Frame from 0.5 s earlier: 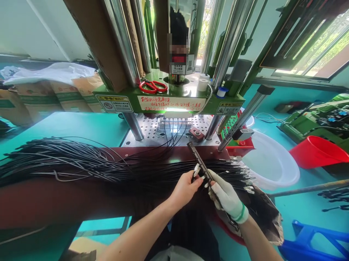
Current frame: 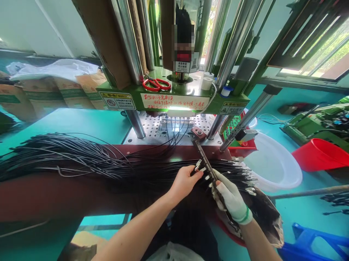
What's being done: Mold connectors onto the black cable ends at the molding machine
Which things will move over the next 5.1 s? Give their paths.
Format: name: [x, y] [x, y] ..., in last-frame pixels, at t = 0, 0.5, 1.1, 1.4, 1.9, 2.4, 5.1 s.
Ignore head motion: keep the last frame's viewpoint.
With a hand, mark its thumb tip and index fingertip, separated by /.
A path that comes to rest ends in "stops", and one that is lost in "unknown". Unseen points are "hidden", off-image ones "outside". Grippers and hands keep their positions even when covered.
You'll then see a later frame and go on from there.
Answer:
long metal fixture bar: [215, 181] [215, 181] [214, 182] [212, 184] [213, 182] [213, 183] [205, 162]
left hand: [203, 171]/[198, 178] [198, 164]/[196, 171] [200, 163]/[193, 170] [198, 164]/[191, 170] [191, 159]/[186, 168] [191, 161]/[186, 170] [177, 145]/[172, 143]
right hand: [218, 181]/[212, 170] [218, 180]/[212, 169] [217, 182]/[211, 170] [213, 184]/[208, 171] [216, 181]/[210, 170] [215, 182]/[208, 171] [204, 142]/[200, 137]

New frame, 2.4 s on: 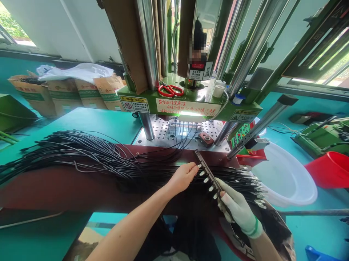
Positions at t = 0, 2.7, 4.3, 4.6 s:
long metal fixture bar: [219, 191] [211, 167] stops
long metal fixture bar: hidden hidden [181, 131] [198, 139]
small bunch of black cables with molded ends: [184, 138] [183, 139] [178, 151] [120, 171]
left hand: [199, 166]/[193, 175] [184, 149]/[180, 147] [191, 160]/[188, 169] [131, 169]/[137, 178]
right hand: [222, 191]/[215, 178] [213, 148]/[208, 143] [200, 126]/[200, 128] [218, 135]/[218, 137]

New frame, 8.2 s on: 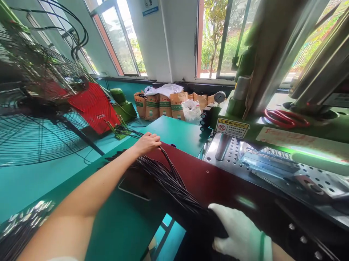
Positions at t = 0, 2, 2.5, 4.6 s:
long metal fixture bar: [308, 233] hidden [293, 211] [276, 176]
small bunch of black cables with connectors: hidden hidden [323, 258] [276, 181]
large bundle of black cables: [183, 199] [190, 208] [200, 217] [200, 217]
left hand: [160, 150]/[157, 147] outside outside [269, 176]/[263, 167]

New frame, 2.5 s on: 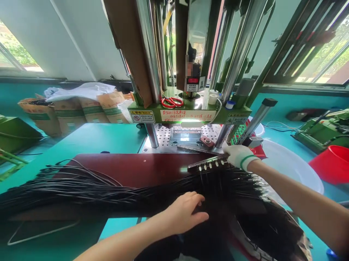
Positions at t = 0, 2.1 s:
long metal fixture bar: [214, 159] [199, 137]
small bunch of black cables with connectors: [212, 173] [190, 144]
left hand: [206, 213]/[205, 201] [181, 142]/[181, 138]
right hand: [231, 159]/[225, 156] [201, 135]/[200, 132]

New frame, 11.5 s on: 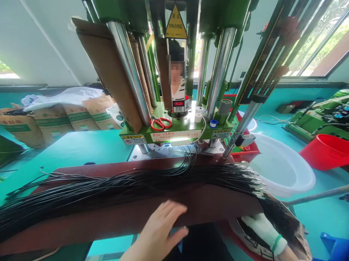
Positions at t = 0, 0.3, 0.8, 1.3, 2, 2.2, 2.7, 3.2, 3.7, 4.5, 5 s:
handful of black cables with metal plugs: hidden hidden hidden [249, 227] [245, 194] [256, 202] [271, 220] [241, 213] [235, 211] [216, 246] [134, 231]
left hand: [181, 227]/[184, 210] [203, 180]/[205, 172] [207, 176]/[204, 174] [208, 170]/[205, 173] [208, 210]/[206, 219] [220, 206]/[221, 214] [244, 247]/[237, 258] [241, 216]/[241, 229] [240, 209]/[240, 221] [229, 254]/[228, 260] [144, 230]/[148, 249]
right hand: [244, 211]/[242, 208] [244, 214]/[242, 212] [244, 217]/[242, 211] [251, 233]/[245, 225] [256, 179]/[238, 170] [265, 189]/[244, 177] [265, 207]/[243, 198] [240, 182]/[222, 171] [231, 183]/[214, 181] [232, 184]/[228, 188] [243, 174]/[240, 178]

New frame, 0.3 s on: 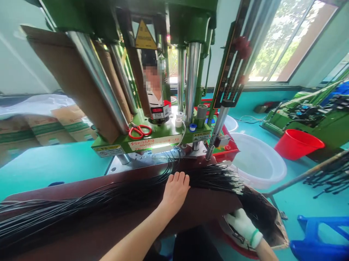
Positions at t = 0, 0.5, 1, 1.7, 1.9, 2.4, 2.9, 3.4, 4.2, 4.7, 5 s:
handful of black cables with metal plugs: hidden hidden [232, 223] [220, 191] [229, 198] [241, 213] [218, 211] [214, 209] [192, 249] [102, 252] [189, 194]
left hand: [187, 184]/[189, 175] [189, 179]/[186, 177] [188, 173]/[186, 176] [188, 213]/[187, 224] [197, 207]/[200, 216] [219, 244]/[214, 257] [219, 214]/[221, 226] [218, 207]/[219, 219] [200, 255]/[202, 260] [108, 250]/outside [192, 193]/[198, 195]
right hand: [227, 211]/[227, 209] [228, 213]/[227, 208] [233, 228]/[229, 221] [228, 176]/[213, 169] [235, 185]/[217, 176] [235, 201]/[216, 197] [215, 181]/[201, 173] [209, 183]/[194, 183] [209, 184]/[207, 188] [220, 173]/[219, 177] [204, 189]/[202, 195]

